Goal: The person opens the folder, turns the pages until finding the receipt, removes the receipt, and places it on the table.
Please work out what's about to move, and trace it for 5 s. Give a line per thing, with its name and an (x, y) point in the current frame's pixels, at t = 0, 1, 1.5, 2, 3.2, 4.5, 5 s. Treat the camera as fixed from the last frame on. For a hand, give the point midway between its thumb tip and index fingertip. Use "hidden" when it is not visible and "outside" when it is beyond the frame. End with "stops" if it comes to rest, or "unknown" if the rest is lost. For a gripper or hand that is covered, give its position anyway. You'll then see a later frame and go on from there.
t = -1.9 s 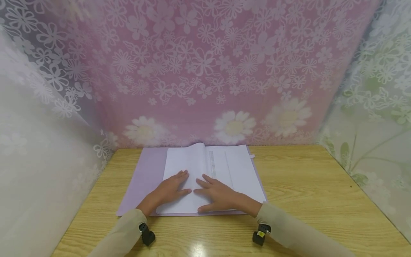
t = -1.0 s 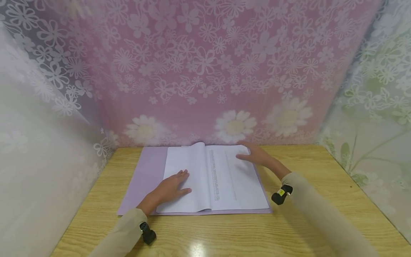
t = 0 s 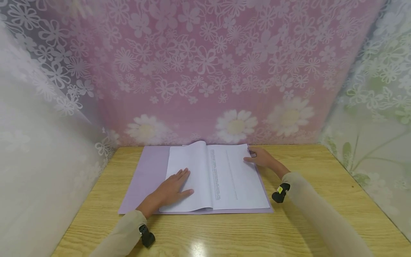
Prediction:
white printed page: (234, 176) (235, 175) (234, 174) (228, 174) (206, 172) (190, 174) (186, 175)
right hand: (249, 153) (252, 146) (255, 152) (242, 168) (225, 185) (210, 188) (211, 182)

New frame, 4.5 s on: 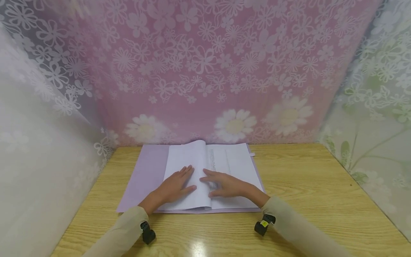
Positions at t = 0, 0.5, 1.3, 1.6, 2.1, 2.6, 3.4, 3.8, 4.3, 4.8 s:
white printed page: (233, 173) (233, 173) (233, 173) (232, 176) (233, 175) (233, 175) (232, 174) (231, 173) (226, 172) (219, 170)
right hand: (209, 187) (210, 181) (246, 147) (249, 150) (248, 152) (248, 150) (253, 152) (251, 164) (238, 174) (233, 179)

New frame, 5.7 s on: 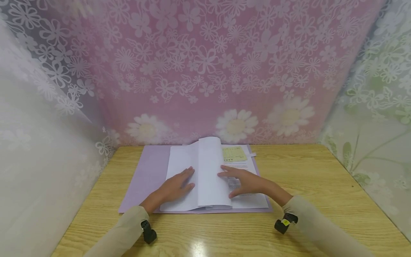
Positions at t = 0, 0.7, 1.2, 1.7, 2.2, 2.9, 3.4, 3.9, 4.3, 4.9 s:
white printed page: (210, 172) (200, 174) (193, 174) (189, 174) (185, 174) stops
pale yellow receipt: (232, 154) (232, 154) (232, 154) (232, 154) (232, 154) (232, 154) (232, 154) (223, 154) stops
right hand: (228, 186) (218, 185) (211, 183) (209, 192) (208, 194) (224, 157) (242, 146) (245, 151) stops

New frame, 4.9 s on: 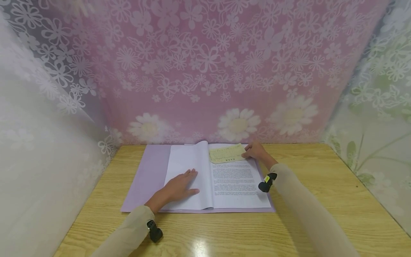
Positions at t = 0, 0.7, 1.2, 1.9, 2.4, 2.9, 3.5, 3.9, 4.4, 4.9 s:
pale yellow receipt: (228, 153) (230, 154) (240, 152) (266, 147) (283, 150) (283, 154) (283, 159) (282, 161) stops
right hand: (248, 152) (252, 152) (263, 148) (288, 145) (308, 147) unknown

